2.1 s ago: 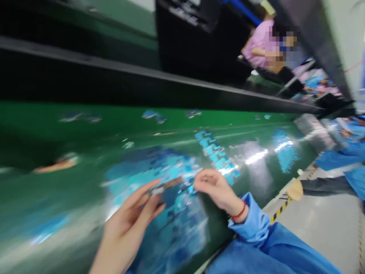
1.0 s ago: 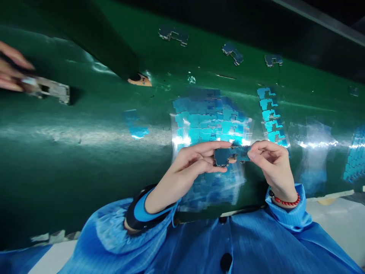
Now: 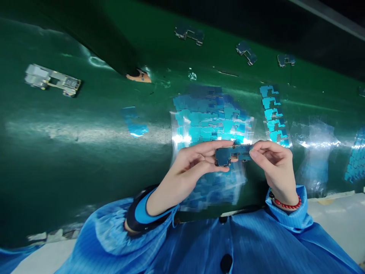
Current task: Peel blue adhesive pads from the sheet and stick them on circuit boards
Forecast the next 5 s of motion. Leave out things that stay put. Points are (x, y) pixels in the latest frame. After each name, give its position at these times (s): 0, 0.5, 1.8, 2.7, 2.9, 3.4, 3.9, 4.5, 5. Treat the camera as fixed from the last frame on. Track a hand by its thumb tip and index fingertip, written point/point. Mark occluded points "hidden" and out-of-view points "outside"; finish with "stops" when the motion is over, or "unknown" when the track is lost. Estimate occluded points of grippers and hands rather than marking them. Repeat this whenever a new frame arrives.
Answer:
circuit board: hidden hidden hidden hidden (231, 152) (232, 151) hidden (242, 149) (242, 148)
blue adhesive pad: (233, 155) (232, 155) (232, 154) (232, 153) (231, 152) (232, 152) (236, 150) (240, 149) (242, 148)
left hand: (219, 162)/(233, 144) (221, 160)/(236, 143) (223, 163)/(234, 140) (225, 162)/(233, 140) (226, 161)/(232, 138) (226, 160)/(231, 137) stops

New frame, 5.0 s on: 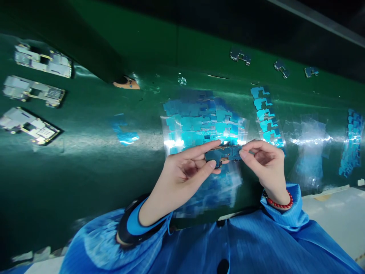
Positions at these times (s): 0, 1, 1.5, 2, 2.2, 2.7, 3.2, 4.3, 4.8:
circuit board: (222, 155) (221, 151) (281, 215) (244, 144) (224, 61) (265, 62) stops
blue adhesive pad: (222, 155) (221, 150) (281, 215) (244, 144) (224, 61) (265, 62) stops
left hand: (218, 163)/(220, 140) (218, 154)/(218, 140) (243, 203)/(240, 196) (241, 191)/(241, 176) (238, 186)/(237, 171) (171, 132)/(173, 125) (219, 155)/(219, 161) (217, 151)/(222, 153) (216, 151)/(215, 156)
right hand: (240, 154)/(242, 152) (238, 152)/(235, 148) (240, 163)/(243, 171) (222, 117)/(230, 127) (212, 46)/(218, 57) (211, 169)/(208, 126) (219, 161)/(215, 142) (222, 163)/(214, 157) (226, 162)/(222, 157)

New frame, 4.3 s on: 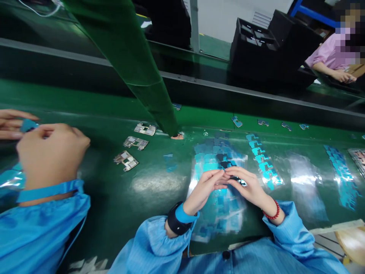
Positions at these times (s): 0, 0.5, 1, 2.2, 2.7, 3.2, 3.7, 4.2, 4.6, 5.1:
circuit board: (126, 161) (126, 161) (126, 161) (126, 161) (132, 157) (130, 160) (205, 171) (211, 172) stops
blue adhesive pad: (233, 177) (228, 178) (233, 181) (231, 173) (229, 173) (227, 173) (225, 172) (215, 173) stops
left hand: (227, 171)/(229, 176) (226, 172)/(225, 177) (224, 179)/(220, 187) (217, 171)/(215, 184) (134, 164)/(128, 150) (143, 161)/(131, 158) (210, 176)/(210, 163) (202, 171)/(209, 164) (201, 172)/(208, 166) (201, 179)/(209, 167)
right hand: (230, 183)/(224, 177) (232, 180)/(230, 177) (245, 179)/(245, 181) (241, 179)/(244, 176) unknown

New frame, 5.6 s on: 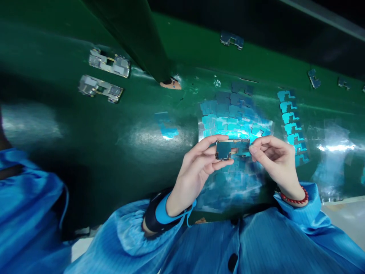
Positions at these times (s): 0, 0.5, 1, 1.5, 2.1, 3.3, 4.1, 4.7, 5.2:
left hand: (217, 154)/(228, 139) (217, 154)/(226, 141) (218, 153)/(227, 140) (217, 151)/(228, 139) (218, 152)/(228, 140) (227, 153)/(228, 139) stops

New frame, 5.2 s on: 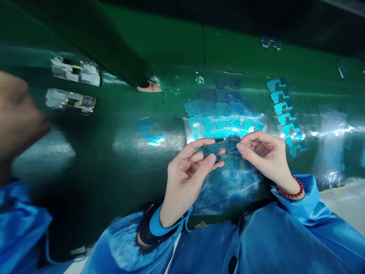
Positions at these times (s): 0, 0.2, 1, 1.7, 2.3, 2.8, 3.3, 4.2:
circuit board: (221, 150) (222, 149) (211, 146) (200, 141) (223, 80) (285, 27) stops
blue adhesive pad: (221, 150) (222, 149) (210, 145) (200, 140) (223, 80) (285, 27) stops
blue adhesive pad: hidden hidden hidden hidden hidden hidden (251, 148) (227, 154)
left hand: (218, 154)/(214, 141) (218, 155)/(215, 141) (214, 149)/(210, 136) (209, 144)/(213, 144) (236, 172)/(234, 151) (187, 141)/(190, 136) (193, 140)/(196, 136) (219, 151)/(221, 139)
right hand: (237, 148)/(241, 147) (237, 148)/(241, 147) (239, 148)/(237, 147) (231, 129)/(232, 134) (226, 64)/(232, 77) (237, 125)/(238, 100) (244, 155)/(247, 131) (228, 168)/(222, 145)

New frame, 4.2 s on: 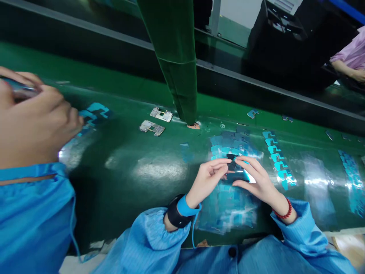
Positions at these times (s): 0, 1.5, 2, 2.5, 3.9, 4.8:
circuit board: (152, 128) (152, 128) (152, 128) (152, 128) (152, 128) (161, 136)
blue adhesive pad: (235, 171) (228, 166) (227, 168) (226, 165) (230, 165) (234, 167)
left hand: (231, 167)/(231, 161) (229, 166)/(226, 160) (227, 164)/(225, 155) (225, 164)/(224, 154) (218, 165)/(220, 172) (168, 135)/(158, 126)
right hand: (234, 183)/(233, 163) (234, 176)/(232, 169) (233, 172)/(229, 169) (235, 173)/(226, 170) (244, 164)/(242, 161) (246, 170)/(246, 168)

